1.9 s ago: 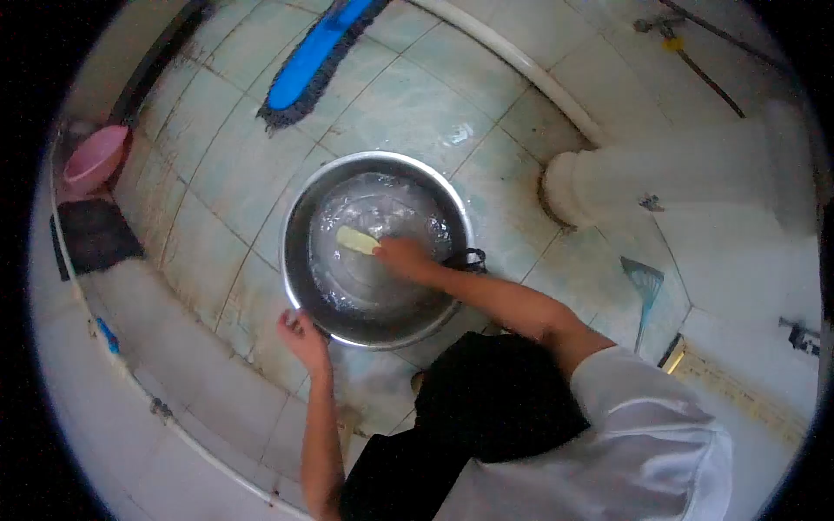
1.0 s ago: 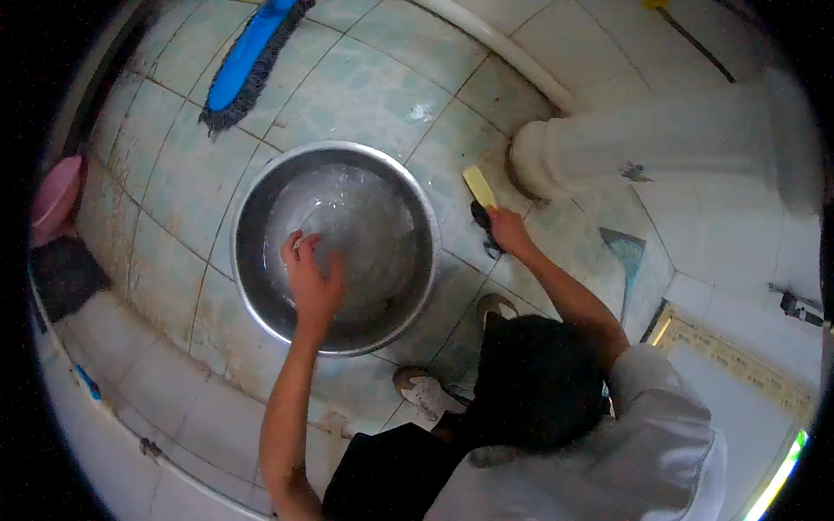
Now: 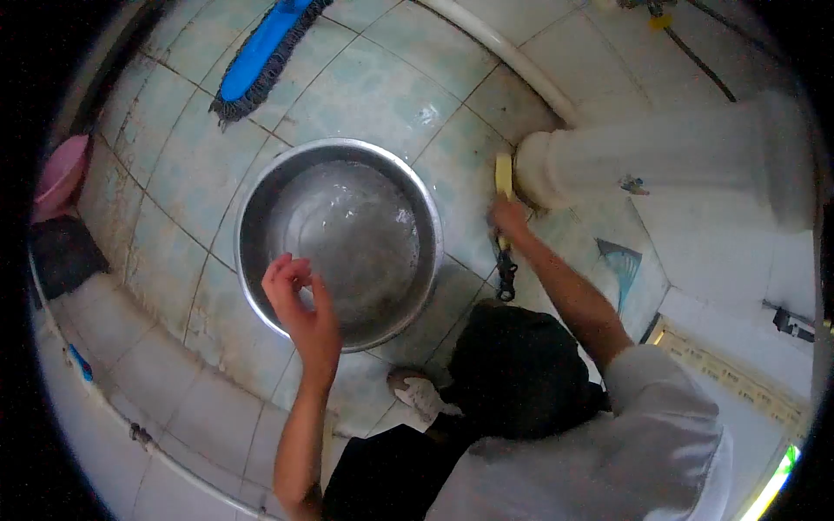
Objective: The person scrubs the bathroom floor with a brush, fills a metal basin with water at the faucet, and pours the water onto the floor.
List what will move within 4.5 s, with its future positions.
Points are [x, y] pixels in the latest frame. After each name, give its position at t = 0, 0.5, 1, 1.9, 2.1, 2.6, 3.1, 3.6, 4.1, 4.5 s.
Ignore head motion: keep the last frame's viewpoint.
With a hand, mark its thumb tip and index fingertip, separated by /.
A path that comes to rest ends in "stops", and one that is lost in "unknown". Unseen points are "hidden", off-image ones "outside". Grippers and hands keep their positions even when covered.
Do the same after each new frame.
pale yellow scrub brush: [503, 190] [482, 184] [489, 181] [500, 135] [504, 98] [462, 85] [510, 90] [438, 34] [442, 54] [543, 84]
left hand: [315, 277]/[304, 263] [226, 277]/[211, 261] [203, 194]/[193, 171] [227, 197]/[219, 161] [208, 225]/[200, 199] [208, 228]/[190, 203] [176, 262]/[168, 243] [189, 269]/[183, 248] [170, 329]/[158, 315] [160, 342]/[151, 323]
right hand: [497, 200]/[496, 206] [476, 194]/[485, 199] [493, 190]/[501, 199] [485, 143]/[485, 148] [472, 103]/[474, 109] [456, 97]/[452, 107] [498, 91]/[490, 101] [426, 42]/[427, 50] [434, 61]/[433, 71] [510, 71]/[500, 80]

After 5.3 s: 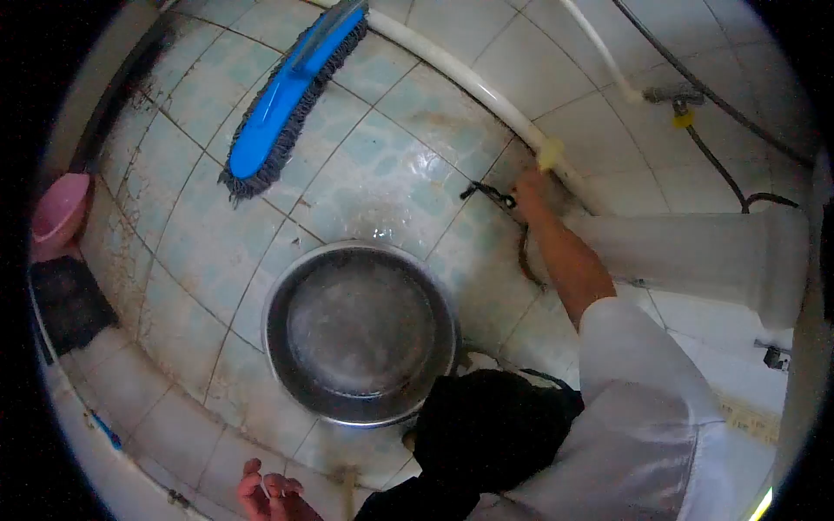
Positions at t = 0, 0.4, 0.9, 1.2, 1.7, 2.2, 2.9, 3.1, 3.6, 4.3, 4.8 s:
pale yellow scrub brush: [543, 164] [494, 90] [528, 65] [488, 65] [410, 97] [410, 79] [459, 134] [406, 241] [438, 200] [472, 190] [534, 178]
metal basin: [360, 332] [360, 332] [360, 332] [360, 332] [360, 332] [360, 332] [363, 342] [348, 369] [335, 408] stops
left hand: [272, 501]/[255, 475] [278, 502]/[261, 479] outside/[262, 498] [294, 500]/[280, 486] [290, 481]/[282, 465] [293, 480]/[284, 463] [321, 412]/[297, 411] [311, 431]/[301, 431] [316, 464]/[301, 463] [325, 476]/[323, 468] [341, 480]/[338, 473]
right hand: [522, 171]/[523, 167] [485, 106]/[494, 106] [540, 86]/[547, 86] [492, 83]/[501, 84] [397, 111]/[405, 112] [410, 92]/[420, 106] [449, 144]/[457, 154] [409, 251]/[424, 248] [441, 210]/[455, 215] [472, 205]/[482, 211] [521, 178]/[512, 183]

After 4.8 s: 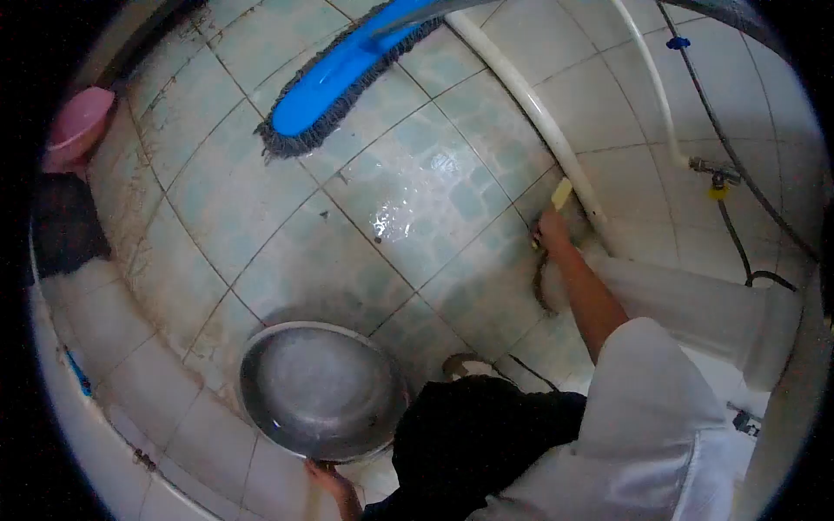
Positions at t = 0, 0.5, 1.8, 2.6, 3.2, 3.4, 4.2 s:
pale yellow scrub brush: [555, 203] [541, 168] [339, 208] [235, 266] [241, 292] [241, 292] [229, 269]
metal basin: [323, 392] [325, 392] [321, 390] [301, 395] [316, 383] [316, 383] [303, 407]
left hand: [313, 462]/[310, 454] [315, 470]/[311, 457] [331, 461]/[335, 461] [336, 465]/[335, 462] [304, 397]/[309, 395] [278, 405]/[282, 401] [283, 451]/[274, 452]
right hand: [544, 201]/[534, 203] [534, 174]/[533, 176] [344, 223]/[355, 220] [243, 275]/[244, 264] [313, 344]/[322, 347] [269, 385]/[275, 400] [249, 272]/[242, 262]

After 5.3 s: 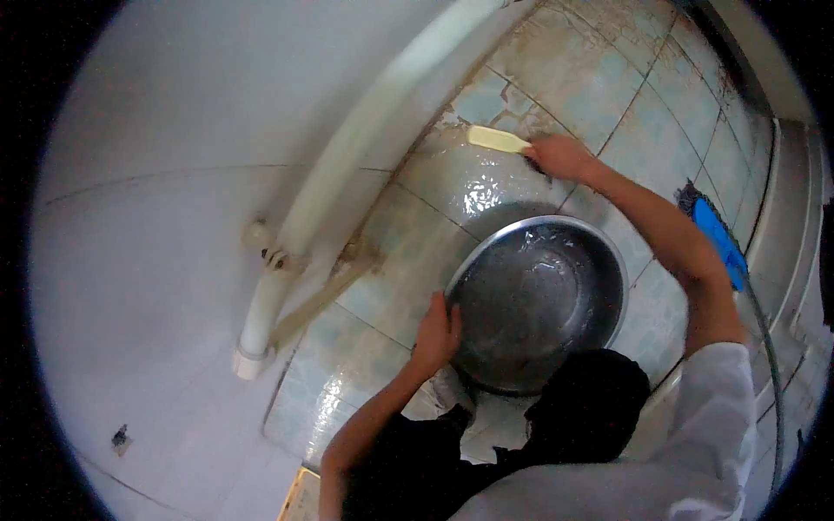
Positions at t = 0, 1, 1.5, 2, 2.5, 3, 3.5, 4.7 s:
pale yellow scrub brush: [519, 145] [544, 158] [486, 155] [543, 126] [558, 96] [571, 161] [592, 148] [517, 91]
metal basin: [536, 305] [539, 302] [533, 299] [526, 297] [525, 298] [526, 301] [516, 290] [506, 268]
left hand: [455, 308]/[445, 301] [458, 305]/[449, 294] [450, 318]/[446, 311] [444, 333]/[441, 325] [446, 336]/[444, 329] [452, 340]/[448, 330] [446, 325]/[449, 315] [439, 275]/[439, 265]
right hand: [525, 151]/[534, 155] [547, 163]/[557, 165] [495, 169]/[502, 169] [552, 136]/[559, 134] [555, 133]/[565, 139] [575, 173]/[583, 176] [597, 152]/[603, 159] [540, 95]/[539, 96]

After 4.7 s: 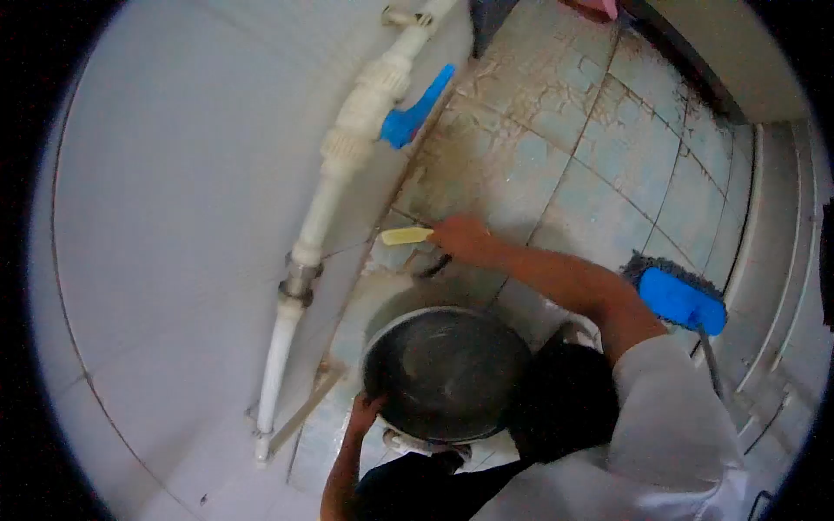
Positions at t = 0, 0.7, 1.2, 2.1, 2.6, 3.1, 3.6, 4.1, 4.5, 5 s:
pale yellow scrub brush: [424, 234] [519, 92] [543, 112] [484, 192] [503, 114] [609, 156] [590, 178] [665, 201] [642, 191] [636, 184]
metal basin: [447, 374] [445, 376] [445, 375] [455, 351] [469, 286] [482, 218] [480, 223] [463, 231] [492, 200] [509, 178]
left hand: [381, 396]/[383, 387] [396, 420]/[399, 413] [413, 426]/[412, 418] [412, 404]/[412, 400] [426, 365]/[426, 357] [429, 297]/[427, 290] [431, 292]/[425, 284] [419, 316]/[413, 298] [455, 269]/[447, 255] [486, 235]/[478, 230]
right hand: [445, 233]/[447, 231] [525, 103]/[535, 110] [548, 138]/[550, 134] [494, 204]/[501, 202] [521, 112]/[521, 105] [611, 162]/[619, 175] [608, 187]/[610, 193] [656, 213]/[659, 213] [641, 207]/[641, 209] [632, 196]/[629, 200]

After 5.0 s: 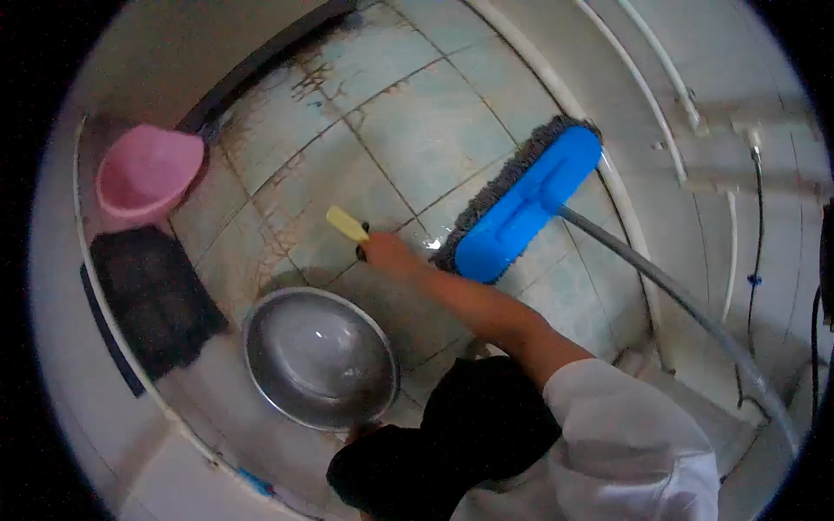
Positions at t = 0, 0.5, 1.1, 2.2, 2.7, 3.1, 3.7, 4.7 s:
pale yellow scrub brush: [358, 234] [387, 286] [381, 285] [470, 293] [524, 281] [500, 267] [558, 260] [559, 261]
metal basin: [321, 359] [319, 363] [319, 363] [319, 363] [319, 363] [319, 363] [327, 333] [353, 314]
blue flat mop: [525, 202] [525, 202] [557, 231] [606, 338] [602, 327] stops
left hand: [350, 413]/[351, 402] [386, 273]/[400, 275] [378, 280]/[385, 279] [476, 288]/[479, 288] [520, 278]/[518, 263] [363, 384]/[348, 373] [334, 408]/[325, 396] [474, 352]/[489, 366]
right hand: [368, 250]/[374, 249] [432, 305]/[440, 277] [695, 295]/[676, 297] [673, 394]/[677, 387] [530, 279]/[504, 278] [500, 272]/[495, 277] [557, 261]/[551, 262] [539, 322]/[525, 332]

